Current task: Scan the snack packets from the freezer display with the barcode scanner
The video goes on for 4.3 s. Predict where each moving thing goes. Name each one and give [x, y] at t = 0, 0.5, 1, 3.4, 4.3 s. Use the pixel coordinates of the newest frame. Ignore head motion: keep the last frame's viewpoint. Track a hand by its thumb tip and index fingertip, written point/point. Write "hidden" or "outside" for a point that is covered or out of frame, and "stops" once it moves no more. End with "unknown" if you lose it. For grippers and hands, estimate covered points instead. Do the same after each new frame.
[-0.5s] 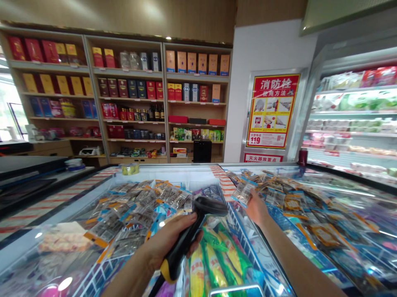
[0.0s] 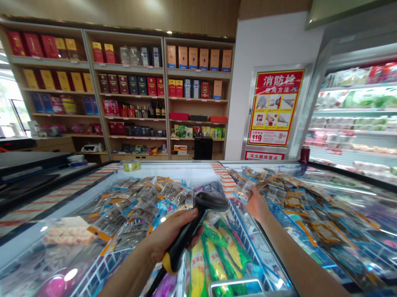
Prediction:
black and yellow barcode scanner: [190, 227] [190, 227] [191, 227] [86, 230] [164, 229]
blue-edged clear snack packet: [244, 188] [243, 187] [244, 188] [182, 197] hidden
left hand: [198, 210]/[201, 222] [199, 209]/[202, 223] [199, 209]/[203, 224] [96, 215]/[106, 217] [173, 209]/[177, 220]
right hand: [250, 186]/[244, 180] [250, 186]/[245, 181] [250, 187]/[244, 182] [191, 183]/[191, 181] unknown

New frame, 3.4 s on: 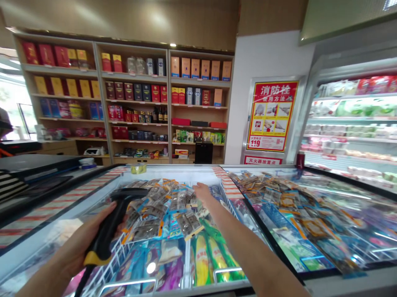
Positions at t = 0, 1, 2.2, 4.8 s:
black and yellow barcode scanner: [114, 219] [177, 219] [174, 221] [198, 225]
left hand: [120, 208]/[128, 210] [184, 204]/[188, 213] [180, 204]/[185, 216] [204, 207]/[209, 221]

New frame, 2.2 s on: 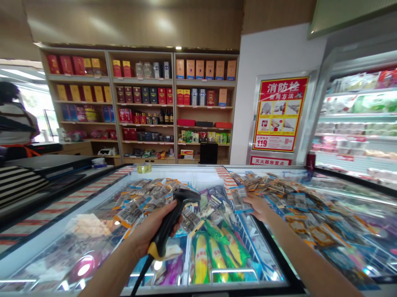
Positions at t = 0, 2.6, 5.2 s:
black and yellow barcode scanner: [170, 219] [194, 225] [145, 219]
blue-edged clear snack packet: [239, 199] hidden [231, 193]
left hand: [177, 204]/[181, 215] [200, 208]/[205, 221] [153, 203]/[158, 212]

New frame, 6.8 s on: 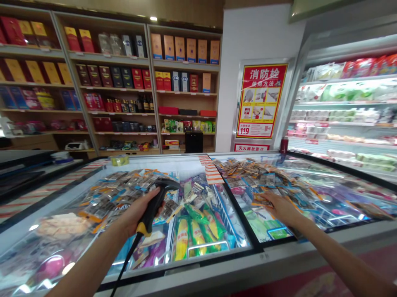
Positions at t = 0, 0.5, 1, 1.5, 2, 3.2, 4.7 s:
black and yellow barcode scanner: [154, 204] [136, 210] [125, 213] [131, 219] [169, 199] [167, 204] [175, 195]
orange-edged clear snack packet: [264, 200] [214, 195] [203, 203] [207, 181] [218, 174] [218, 173] [200, 189]
left hand: [160, 191]/[164, 199] [143, 194]/[147, 203] [132, 196]/[138, 206] [140, 199]/[146, 211] [175, 185]/[178, 197] [175, 190]/[177, 202] [180, 179]/[183, 189]
right hand: [266, 206]/[259, 196] [220, 187]/[218, 192] [197, 200]/[200, 195] [208, 174]/[207, 172] [220, 170]/[220, 165] [221, 168]/[221, 163] [208, 177]/[207, 177]

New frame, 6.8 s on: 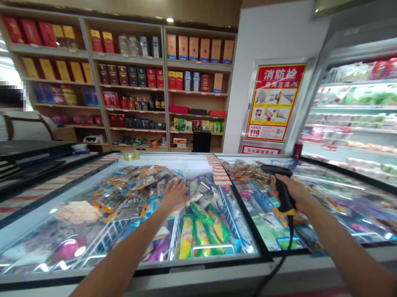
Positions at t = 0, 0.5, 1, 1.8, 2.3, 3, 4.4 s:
black and yellow barcode scanner: [283, 189] [326, 200] [335, 207] [229, 212] [226, 207] [226, 208] [295, 204]
orange-edged clear snack packet: hidden hidden [251, 179] [181, 172] [181, 173] [179, 173] hidden
left hand: [189, 197]/[188, 189] [262, 195]/[256, 186] [253, 186]/[255, 186] [179, 173]/[182, 174] [178, 173]/[181, 173] [176, 172]/[181, 173] [200, 175]/[197, 167]
right hand: [274, 177]/[275, 183] [316, 188]/[318, 195] [321, 193]/[322, 199] [219, 195]/[219, 207] [218, 191]/[217, 199] [214, 188]/[213, 197] [286, 190]/[288, 196]

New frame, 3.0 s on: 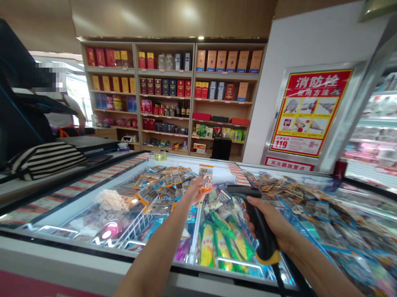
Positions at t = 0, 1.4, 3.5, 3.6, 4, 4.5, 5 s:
black and yellow barcode scanner: [259, 221] [344, 234] [283, 221] [279, 221] [256, 221] stops
left hand: [203, 176]/[207, 178] [226, 182]/[223, 174] unknown
right hand: [246, 198]/[244, 207] [330, 215]/[333, 223] [273, 203]/[270, 210] [269, 203]/[267, 209] [246, 201]/[244, 209] [244, 200]/[242, 209] [243, 198]/[241, 207]

